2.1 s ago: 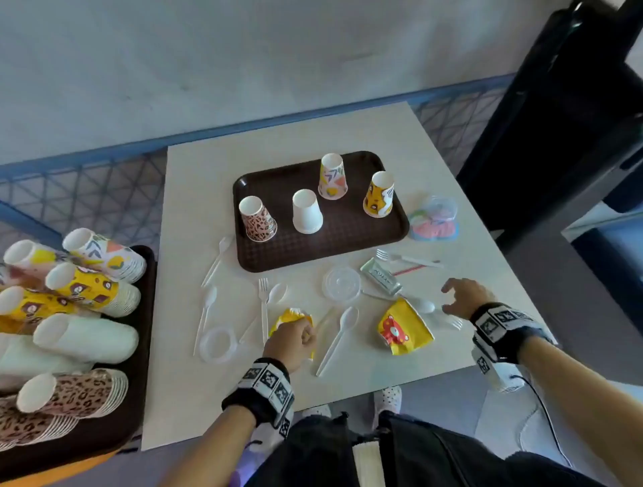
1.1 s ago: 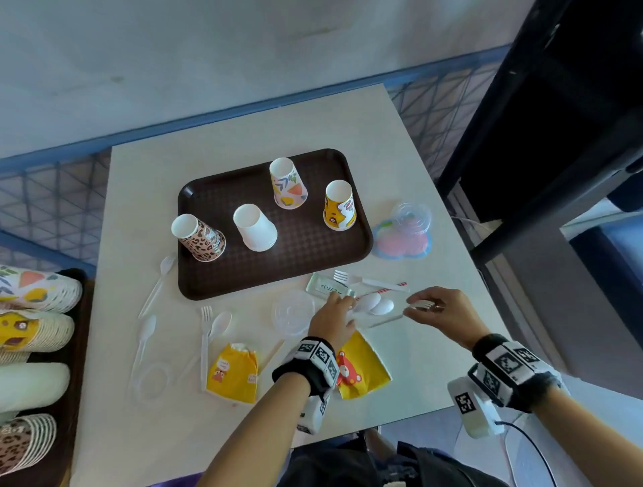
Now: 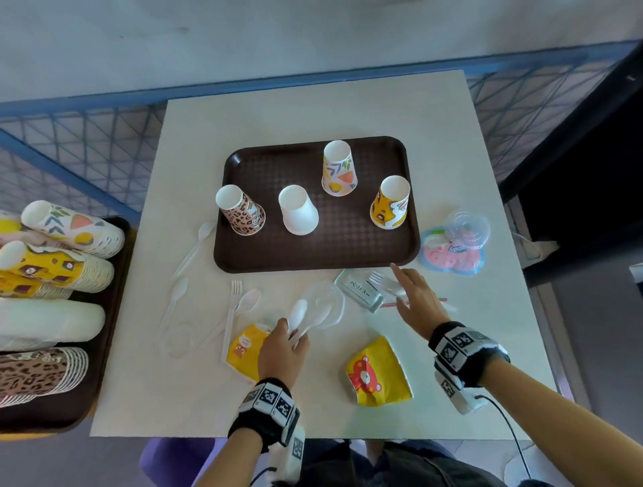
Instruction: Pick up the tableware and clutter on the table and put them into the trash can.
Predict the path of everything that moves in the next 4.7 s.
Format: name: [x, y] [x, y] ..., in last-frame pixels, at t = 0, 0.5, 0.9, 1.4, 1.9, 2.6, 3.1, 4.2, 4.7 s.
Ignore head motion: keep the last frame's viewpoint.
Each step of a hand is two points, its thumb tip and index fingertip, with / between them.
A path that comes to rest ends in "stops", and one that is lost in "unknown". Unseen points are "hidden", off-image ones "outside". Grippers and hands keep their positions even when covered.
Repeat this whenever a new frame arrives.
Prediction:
white plastic spoon: [294, 320] [281, 334] [277, 338] [271, 341] [295, 339] [292, 334] [243, 321] hidden hidden
white plastic spoon: [311, 321] [298, 332] [294, 337] [289, 336] [308, 339] hidden hidden hidden hidden
white plastic fork: [400, 293] [396, 305] [398, 301] [406, 307] [410, 316] [421, 327] [404, 301] hidden hidden
white plastic fork: [394, 286] [394, 286] [397, 296] [406, 302] [412, 313] [421, 323] [406, 297] hidden hidden
thin red straw: [390, 305] [390, 305] [394, 308] [398, 311] [409, 327] [417, 336] hidden [188, 304] [225, 286]
white plastic fork: [231, 317] [231, 317] [231, 317] [231, 317] [231, 317] [231, 317] [231, 317] [225, 310] [251, 284]
white plastic spoon: [173, 303] [173, 303] [173, 303] [173, 303] [173, 303] [173, 303] [173, 303] [175, 297] [188, 237]
left hand: [306, 332]/[294, 334] [290, 347]/[281, 346] [285, 354]/[277, 349] [281, 351]/[274, 343] [288, 351]/[285, 345] [294, 338]/[294, 348] [250, 328]/[245, 326] [170, 307]/[164, 304] [188, 250]/[177, 248]
right hand: [401, 300]/[394, 264] [393, 312]/[400, 285] [415, 309]/[410, 297] [412, 313]/[411, 297] [428, 328]/[433, 319] [435, 332]/[436, 331] [410, 314]/[416, 305] [222, 316]/[224, 328] [232, 295]/[255, 303]

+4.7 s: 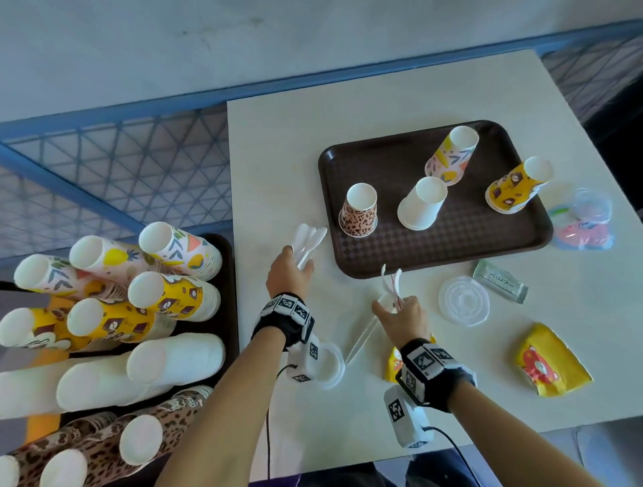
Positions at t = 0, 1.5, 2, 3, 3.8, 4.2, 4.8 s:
thin red straw: [396, 292] [533, 254] [521, 270] hidden hidden hidden [601, 225]
white plastic fork: [388, 288] [524, 254] [507, 269] [636, 202] [621, 193] [597, 215] [624, 245]
white plastic spoon: [376, 319] [536, 248] [513, 263] hidden hidden hidden hidden
white plastic spoon: [301, 246] [321, 350] [442, 305] [465, 296] [459, 294] [460, 292] [469, 299]
white plastic spork: [310, 246] [326, 346] [445, 292] [462, 290] [459, 292] [461, 289] [470, 293]
clear round plastic lid: [327, 365] [335, 369] [473, 328] [484, 314] [481, 319] stops
clear round plastic lid: [464, 300] [464, 300] [464, 300] [483, 312] [481, 317] stops
pale green packet: [500, 281] [500, 281] [497, 280] [610, 209] [598, 208] [583, 232] [573, 245]
pink and blue wrapper: [582, 232] [582, 232] [582, 232] [582, 232] [582, 232] [576, 246] [571, 260]
small clear plastic lid: [591, 206] [591, 206] [591, 206] hidden [581, 222] [574, 231] [565, 245]
left hand: [312, 259]/[294, 259] [359, 378]/[307, 363] [475, 328]/[451, 316] [484, 318]/[453, 305] [484, 321]/[448, 306] [487, 321]/[451, 306] [490, 321]/[453, 306]
right hand: [376, 302]/[395, 308] [522, 271]/[526, 275] [518, 291]/[518, 270] [604, 224]/[627, 226] [602, 220]/[608, 219] [587, 244]/[588, 221] [582, 256]/[603, 241]

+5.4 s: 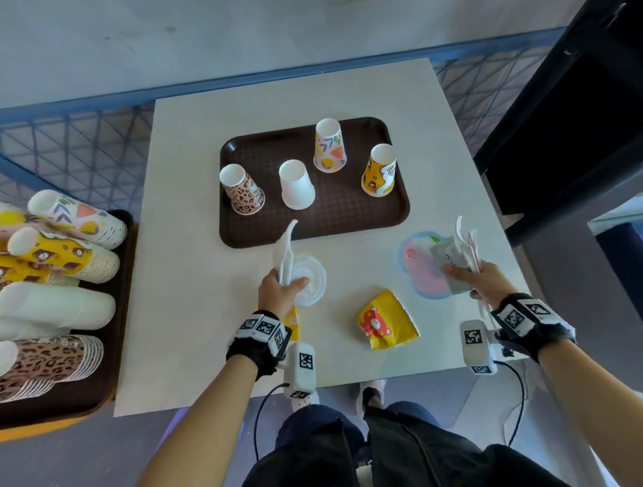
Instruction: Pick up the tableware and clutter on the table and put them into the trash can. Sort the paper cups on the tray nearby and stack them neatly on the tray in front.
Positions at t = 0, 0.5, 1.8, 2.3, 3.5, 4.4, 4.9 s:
thin red straw: [472, 251] [409, 306] [190, 333] [65, 478] hidden hidden hidden
white plastic fork: [464, 247] [398, 296] [184, 339] outside [169, 444] hidden hidden
white plastic spoon: [281, 257] [256, 300] [95, 453] outside [161, 468] hidden hidden
white plastic spork: [288, 247] [266, 291] [93, 433] outside [160, 461] hidden hidden
clear round plastic lid: [305, 280] [265, 325] [136, 454] outside hidden hidden hidden
clear round plastic lid: [307, 278] [269, 322] [143, 445] hidden hidden hidden hidden
pale green packet: [451, 260] [395, 315] [179, 353] hidden hidden hidden hidden
pink and blue wrapper: [427, 267] [372, 328] [181, 394] outside hidden hidden hidden
small clear plastic lid: [427, 252] [373, 310] [169, 380] outside hidden hidden hidden
small yellow snack wrapper: [290, 323] [284, 320] [151, 442] outside [159, 472] hidden hidden
left hand: [306, 278]/[291, 274] [268, 327]/[252, 320] [128, 462]/[112, 458] outside [168, 478]/[160, 474] outside [24, 409]/[20, 403]
right hand: [443, 269]/[453, 273] [388, 326]/[401, 328] [189, 369]/[189, 355] outside/[77, 486] [171, 460]/[181, 439] outside [88, 353]/[109, 338]

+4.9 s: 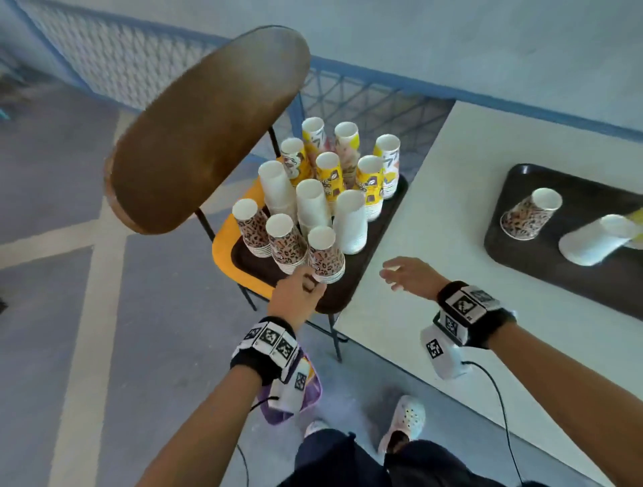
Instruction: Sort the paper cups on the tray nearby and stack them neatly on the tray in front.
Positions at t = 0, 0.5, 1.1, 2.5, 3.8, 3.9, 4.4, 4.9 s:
stack of leopard print cups: [325, 254] [326, 252] [331, 257] [487, 197] [540, 205] stops
stack of white cups: [351, 221] [351, 221] [349, 222] [622, 234] [604, 234] stops
stack of yellow giraffe cups: [370, 186] [370, 186] [370, 186] [370, 186] [370, 186] [370, 186] [370, 186] [361, 196]
left hand: [324, 284]/[315, 276] [342, 253]/[309, 232] [354, 255]/[323, 242] [519, 216]/[487, 188] [545, 193]/[515, 157] [517, 180]/[492, 149] [382, 176]/[363, 150] [379, 196]/[359, 185]
right hand: [379, 274]/[383, 271] [374, 232]/[382, 211] [338, 237]/[355, 206] [586, 231]/[632, 224] [640, 160]/outside [594, 140]/[637, 122] [401, 142]/[421, 126] [368, 173]/[390, 160]

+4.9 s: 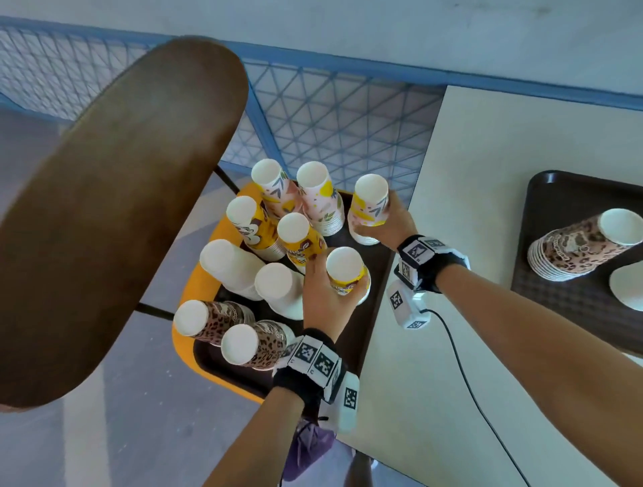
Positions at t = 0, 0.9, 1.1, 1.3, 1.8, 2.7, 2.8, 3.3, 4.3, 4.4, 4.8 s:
stack of yellow giraffe cups: [347, 273] [350, 294] [353, 293] [385, 279] outside outside outside stops
stack of colorful patterned cups: [369, 207] [369, 226] [398, 226] [482, 225] outside outside outside outside outside stops
left hand: [372, 276]/[341, 253] [374, 309]/[341, 280] [379, 312]/[347, 282] [424, 306]/[391, 273] outside outside outside [617, 457]/[627, 398] [460, 342]/[443, 311] [380, 337]/[372, 311] [255, 355]/[227, 324]
right hand: [351, 223]/[377, 196] [349, 243]/[377, 215] [370, 246]/[396, 220] [440, 253]/[463, 223] outside outside outside outside [521, 193]/[512, 181] [405, 235]/[403, 222] [247, 314]/[269, 261]

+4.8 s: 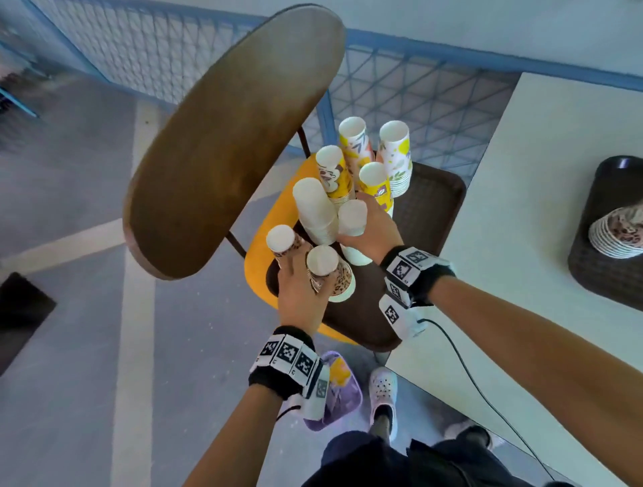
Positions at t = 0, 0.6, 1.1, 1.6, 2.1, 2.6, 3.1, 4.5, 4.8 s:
stack of leopard print cups: [330, 272] [357, 260] [357, 262] [472, 233] outside outside outside stops
stack of white cups: [354, 229] [409, 237] [406, 240] [639, 230] outside outside outside stops
stack of yellow giraffe cups: [376, 188] [376, 188] [376, 188] [376, 188] [376, 188] [376, 188] [376, 188] [372, 241] [371, 245]
stack of colorful patterned cups: [395, 157] [395, 157] [395, 157] [395, 157] [395, 157] [395, 157] [395, 157] [404, 194] [404, 195]
left hand: [334, 272]/[313, 245] [374, 268]/[347, 239] [378, 273]/[347, 245] [517, 262]/[480, 219] outside outside [575, 195]/[549, 160] [398, 246]/[368, 220] [393, 247]/[364, 225]
right hand: [331, 237]/[351, 200] [390, 247]/[425, 215] [387, 254]/[416, 224] [597, 243]/[638, 217] outside outside outside [387, 203]/[419, 181] [386, 206]/[415, 182]

